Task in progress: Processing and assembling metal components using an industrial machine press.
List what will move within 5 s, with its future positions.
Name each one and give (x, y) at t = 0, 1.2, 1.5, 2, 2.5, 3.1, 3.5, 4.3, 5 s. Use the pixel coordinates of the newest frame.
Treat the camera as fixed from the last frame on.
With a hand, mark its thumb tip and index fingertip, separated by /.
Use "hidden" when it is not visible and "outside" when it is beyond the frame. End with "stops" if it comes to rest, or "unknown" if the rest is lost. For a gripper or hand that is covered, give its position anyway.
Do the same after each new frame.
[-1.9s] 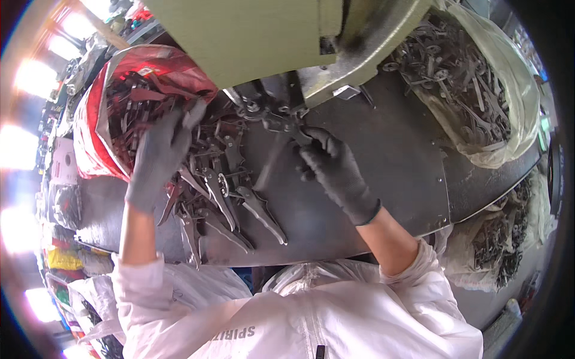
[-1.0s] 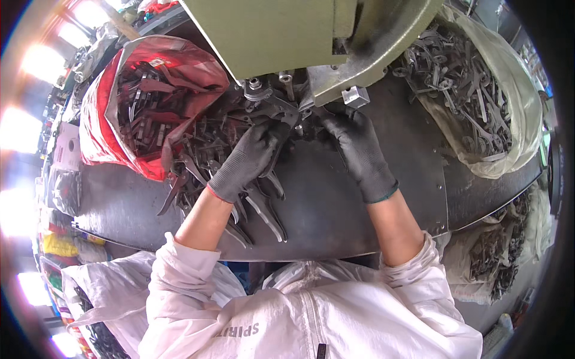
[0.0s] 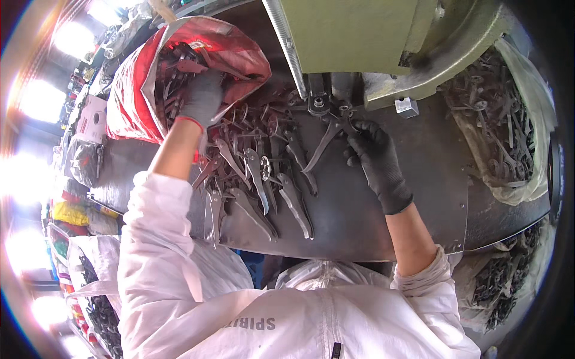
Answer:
metal plier handle: hidden (313, 135) (317, 140) (305, 132) (322, 127) (324, 119) (329, 118) (318, 146) hidden
metal plier body with round head: hidden hidden hidden (444, 144) (367, 119) (352, 124) (355, 120) (346, 128) (333, 125)
left hand: (214, 82)/(215, 75) (318, 157)/(319, 141) (317, 154)/(316, 144) (311, 147)/(307, 144) (318, 126)/(318, 123) (326, 137)/(329, 134) (322, 133)/(325, 136) (205, 82)/(203, 77) (344, 161)/(345, 146)
right hand: (353, 133)/(350, 127) (431, 133)/(449, 106) (481, 129)/(485, 108) (451, 149)/(449, 125) (370, 116)/(366, 112) (355, 128)/(353, 118) (346, 125)/(345, 120) (347, 138)/(343, 125) (339, 149)/(339, 135)

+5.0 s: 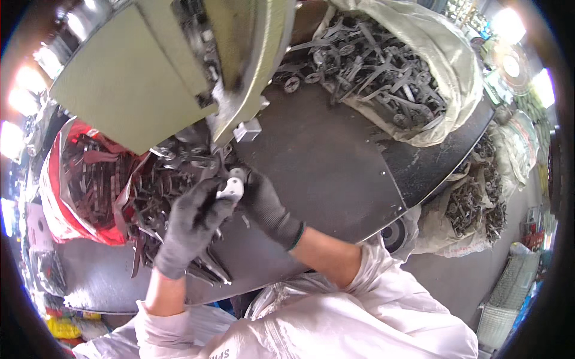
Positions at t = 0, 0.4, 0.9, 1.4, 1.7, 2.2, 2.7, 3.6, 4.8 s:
metal plier handle: (225, 194) (205, 192) (224, 196) (204, 187) (212, 175) (214, 190) (234, 193) (210, 233) (210, 233)
metal plier body with round head: hidden hidden hidden (307, 108) (240, 160) (232, 163) (241, 173) (198, 201) (198, 201)
metal plier body with round head: hidden hidden hidden hidden (338, 146) (338, 146) (338, 146) (338, 147) (224, 163)
left hand: (224, 202)/(222, 187) (206, 191)/(204, 184) (227, 200)/(226, 187) (212, 197)/(211, 178) (207, 177)/(207, 164) (135, 147)/(132, 147) (118, 134)/(120, 134) (137, 124)/(133, 120) (209, 182)/(207, 169)
right hand: (228, 186)/(224, 174) (365, 62)/(381, 67) (358, 82)/(370, 72) (303, 113)/(298, 102) (236, 166)/(231, 157) (237, 176)/(232, 164) (243, 181)/(239, 168) (327, 151)/(346, 126) (232, 171)/(225, 160)

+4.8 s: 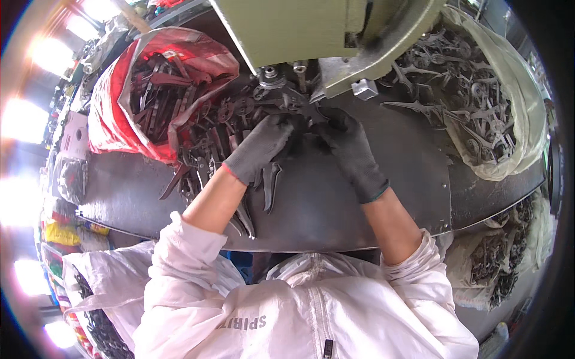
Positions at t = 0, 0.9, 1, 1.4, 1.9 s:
metal plier body with round head: (316, 117) (323, 128) (320, 127) (303, 125) hidden
metal plier handle: (289, 117) (309, 149) (305, 149) (318, 170) (283, 182)
metal plier handle: hidden (204, 70) (205, 95) (328, 135) (278, 127)
metal plier body with round head: (416, 108) (416, 108) (416, 108) (416, 108) (397, 112)
left hand: (292, 130)/(292, 118) (216, 63)/(212, 55) (215, 93)/(212, 81) (329, 160)/(327, 140) (284, 133)/(280, 126)
right hand: (319, 127)/(314, 115) (328, 138)/(324, 124) (322, 140)/(318, 127) (314, 148)/(309, 139) (395, 130)/(404, 103)

